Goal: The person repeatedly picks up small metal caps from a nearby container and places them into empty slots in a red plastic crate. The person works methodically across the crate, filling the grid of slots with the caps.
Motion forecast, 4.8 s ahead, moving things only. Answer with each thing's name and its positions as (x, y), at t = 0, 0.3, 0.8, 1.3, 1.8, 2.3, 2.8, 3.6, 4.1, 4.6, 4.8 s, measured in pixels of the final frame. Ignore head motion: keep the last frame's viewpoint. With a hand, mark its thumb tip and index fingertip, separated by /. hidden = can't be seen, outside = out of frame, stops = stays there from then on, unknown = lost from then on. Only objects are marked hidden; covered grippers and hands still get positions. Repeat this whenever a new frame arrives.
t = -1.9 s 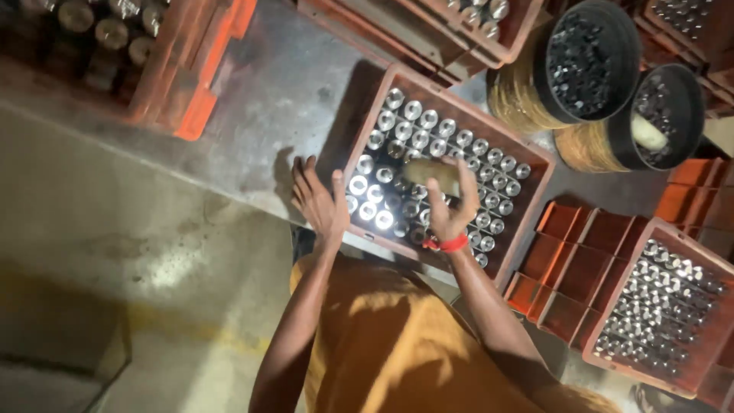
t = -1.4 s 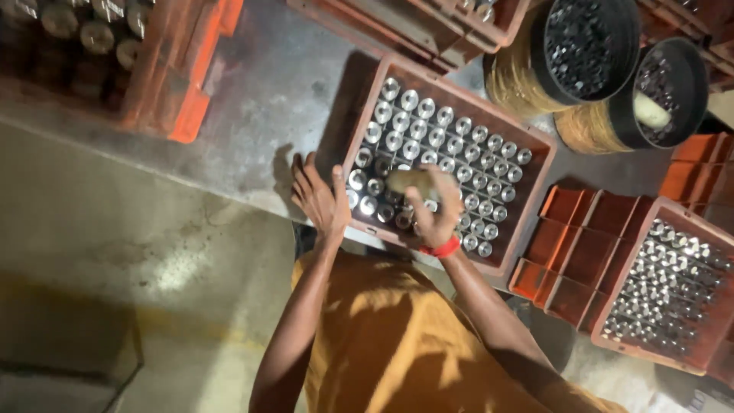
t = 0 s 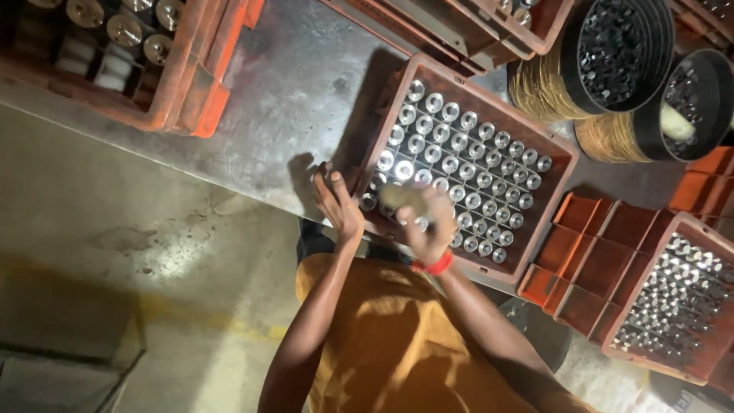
cream plastic rod: (404, 197) (428, 164) (413, 136) (448, 103) (458, 74) (476, 75) (453, 135) (627, 173) (625, 94) (603, 85) (603, 85)
left hand: (335, 172)/(324, 165) (333, 172)/(328, 164) (339, 171)/(328, 162) (339, 168)/(326, 159) (341, 165)/(326, 157) (341, 167)/(327, 159) (337, 169)/(320, 163) (342, 168)/(318, 173) (336, 169)/(315, 172) (370, 208)/(374, 193) (347, 211)/(353, 203)
right hand: (394, 204)/(412, 183) (411, 177)/(431, 160) (407, 137)/(421, 109) (442, 107)/(468, 81) (453, 79)/(483, 51) (463, 77)/(494, 49) (439, 148)/(450, 119) (624, 167)/(648, 164) (580, 105)/(586, 92) (404, 243)/(397, 226) (374, 224)/(377, 210)

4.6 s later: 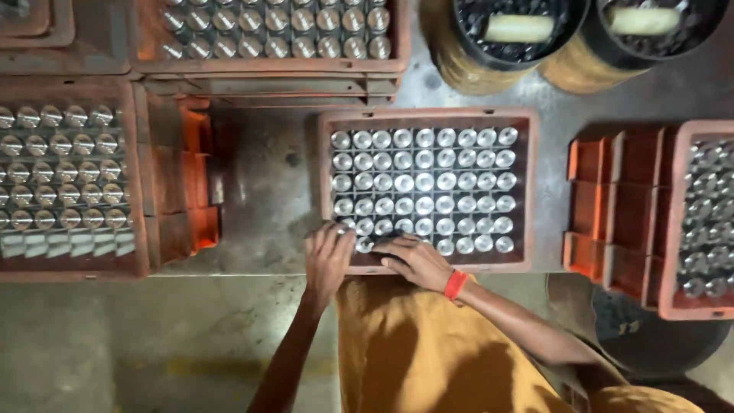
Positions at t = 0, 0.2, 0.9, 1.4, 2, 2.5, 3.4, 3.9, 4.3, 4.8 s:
shiny metal cylinder: hidden hidden hidden hidden hidden hidden hidden (442, 245) (494, 243) (450, 242)
left hand: (352, 242)/(350, 228) (340, 249)/(344, 240) (345, 254)/(341, 243) (350, 259)/(348, 242) (350, 255)/(353, 240) (369, 252)/(374, 241) (378, 257)/(379, 237) (416, 242)/(422, 233) (423, 237)/(418, 229) (427, 254)/(434, 241)
right hand: (387, 264)/(376, 250) (363, 253)/(362, 239) (369, 254)/(366, 242) (378, 259)/(378, 237) (375, 257)/(377, 241) (401, 252)/(401, 241) (412, 258)/(404, 242) (443, 253)/(446, 239) (524, 226)/(498, 215) (465, 246)/(455, 234)

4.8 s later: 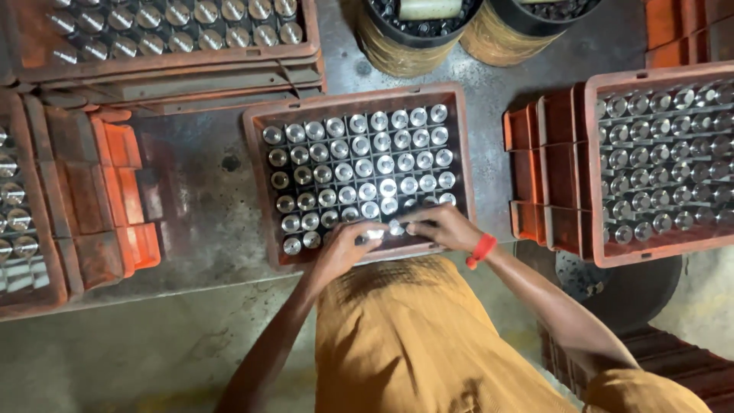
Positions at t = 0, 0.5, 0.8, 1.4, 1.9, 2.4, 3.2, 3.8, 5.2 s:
shiny metal cylinder: hidden (429, 222) (448, 225) (433, 227) (432, 222) (432, 222) hidden hidden hidden
shiny metal cylinder: hidden hidden hidden hidden (482, 212) (448, 216) (433, 223) stops
left hand: (380, 244)/(385, 230) (413, 229)/(411, 220) (419, 232)/(413, 223) (406, 235)/(413, 223) (362, 229)/(362, 221) (356, 233)/(356, 225) (303, 219)/(283, 212) (301, 244)/(296, 220) (296, 215)/(299, 197)
right hand: (414, 230)/(404, 220) (434, 232)/(435, 216) (453, 232)/(453, 223) (453, 227)/(440, 212) (483, 216)/(477, 191) (466, 230)/(446, 220) (306, 226)/(313, 218) (321, 240)/(316, 214) (320, 211)/(308, 189)

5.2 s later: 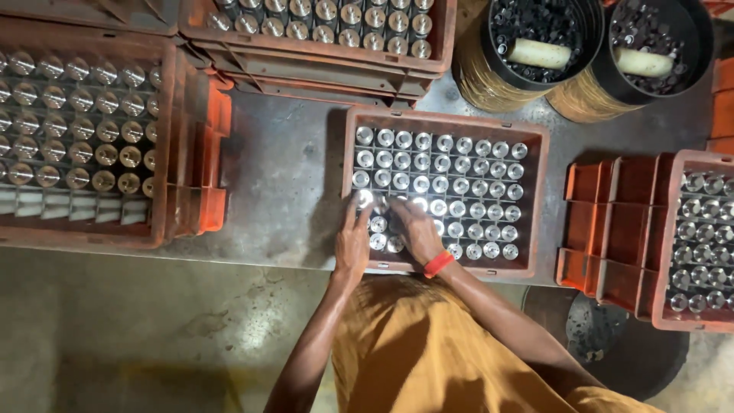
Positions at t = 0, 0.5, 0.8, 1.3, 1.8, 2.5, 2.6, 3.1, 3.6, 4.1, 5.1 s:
shiny metal cylinder: (361, 179) (362, 178) (364, 197) (365, 178) hidden hidden hidden hidden hidden hidden hidden
shiny metal cylinder: (382, 178) (386, 183) (413, 179) (384, 177) hidden hidden hidden hidden hidden hidden hidden
shiny metal cylinder: hidden (384, 159) (384, 159) (384, 159) (401, 160) (384, 154) hidden hidden hidden hidden hidden
shiny metal cylinder: hidden hidden hidden (385, 136) (385, 136) (385, 136) (385, 135) (427, 128) (388, 135) (388, 135) hidden
left hand: (364, 217)/(372, 202) (368, 178)/(356, 167) (367, 178)/(358, 169) (363, 175)/(361, 165) (362, 153)/(349, 145) (361, 158)/(365, 141) (363, 141)/(356, 121) (348, 118)/(346, 113) (361, 154)/(367, 132) (356, 163)/(340, 168) (412, 140)/(398, 126)
right hand: (393, 219)/(387, 196) (386, 183)/(390, 175) (418, 163)/(400, 177) (391, 177)/(389, 167) (413, 152)/(416, 146) (391, 158)/(391, 144) (383, 139)/(387, 128) (444, 108)/(433, 107) (399, 160)/(395, 139) (435, 171)/(437, 159) (428, 143)/(431, 133)

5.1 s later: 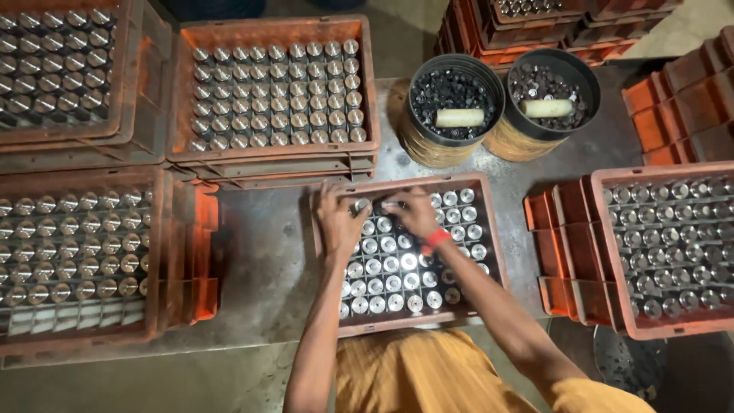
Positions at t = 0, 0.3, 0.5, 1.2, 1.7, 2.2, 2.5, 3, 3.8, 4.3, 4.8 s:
shiny metal cylinder: (361, 206) (361, 226) (362, 212) (363, 207) (363, 207) hidden hidden hidden hidden hidden hidden
shiny metal cylinder: (390, 205) (416, 219) (389, 213) (382, 205) (382, 205) hidden hidden hidden hidden hidden hidden
shiny metal cylinder: hidden hidden hidden hidden hidden (387, 243) (407, 241) (386, 249) (387, 245) hidden hidden
shiny metal cylinder: hidden hidden hidden hidden hidden hidden hidden hidden (375, 282) (372, 264) hidden
shiny metal cylinder: hidden hidden hidden hidden hidden hidden hidden hidden (419, 271) (390, 262) hidden
shiny metal cylinder: hidden hidden hidden hidden hidden hidden hidden hidden hidden (392, 285) (430, 278)
left hand: (371, 205)/(357, 195) (363, 209)/(360, 206) (368, 224)/(363, 203) (377, 224)/(364, 216) (372, 239)/(362, 225) (377, 247)/(362, 239) (359, 241)/(353, 235) (372, 266)/(371, 248) (371, 265)/(369, 262) (380, 294)/(370, 282) (365, 276)/(362, 269)
right hand: (384, 205)/(386, 196) (411, 196)/(405, 206) (392, 221)/(393, 202) (379, 230)/(382, 221) (390, 236)/(397, 223) (380, 245)/(384, 236) (419, 228)/(418, 221) (400, 266)/(393, 249) (408, 270)/(408, 259) (397, 289)/(397, 278) (454, 255)/(433, 253)

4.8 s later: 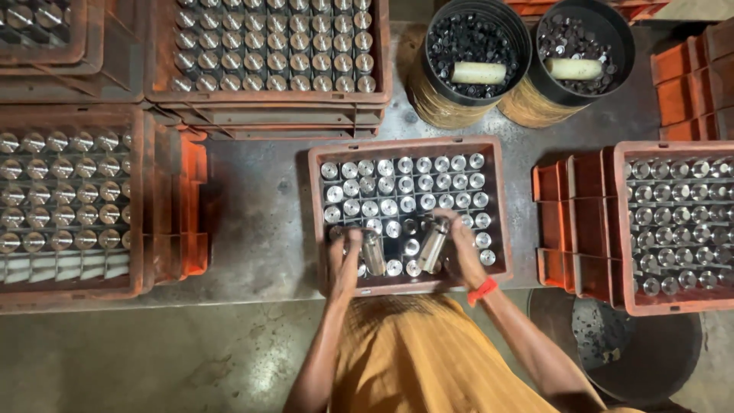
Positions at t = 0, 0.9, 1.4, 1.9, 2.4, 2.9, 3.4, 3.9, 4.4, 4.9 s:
shiny metal cylinder: (373, 252) (391, 246) hidden hidden hidden hidden hidden hidden hidden hidden
shiny metal cylinder: (432, 244) (411, 247) hidden hidden hidden hidden hidden hidden hidden hidden
shiny metal cylinder: hidden (424, 164) (424, 166) (437, 177) (423, 163) (423, 163) (423, 163) hidden hidden hidden
shiny metal cylinder: hidden hidden hidden hidden (404, 182) (401, 197) (405, 183) hidden hidden hidden
shiny metal cylinder: hidden hidden hidden hidden (426, 184) (453, 191) (425, 181) hidden hidden hidden
shiny metal cylinder: hidden hidden hidden hidden hidden hidden (427, 201) (465, 202) (426, 200) hidden
shiny metal cylinder: hidden hidden hidden hidden hidden hidden hidden hidden (428, 224) (463, 222)
left hand: (364, 238)/(361, 231) (403, 189)/(396, 178) (414, 161)/(398, 156) (412, 176)/(399, 163) (413, 187)/(396, 178) (409, 175)/(393, 172) (409, 210)/(399, 196) (389, 193)/(381, 191) (406, 226)/(406, 213) (394, 217)/(390, 209)
right hand: (460, 222)/(437, 218) (429, 182)/(433, 170) (414, 162)/(419, 154) (429, 178)/(441, 162) (415, 182)/(421, 171) (454, 173)/(444, 174) (430, 206)/(432, 194) (472, 187)/(464, 184) (435, 225)/(435, 213) (468, 215)/(466, 208)

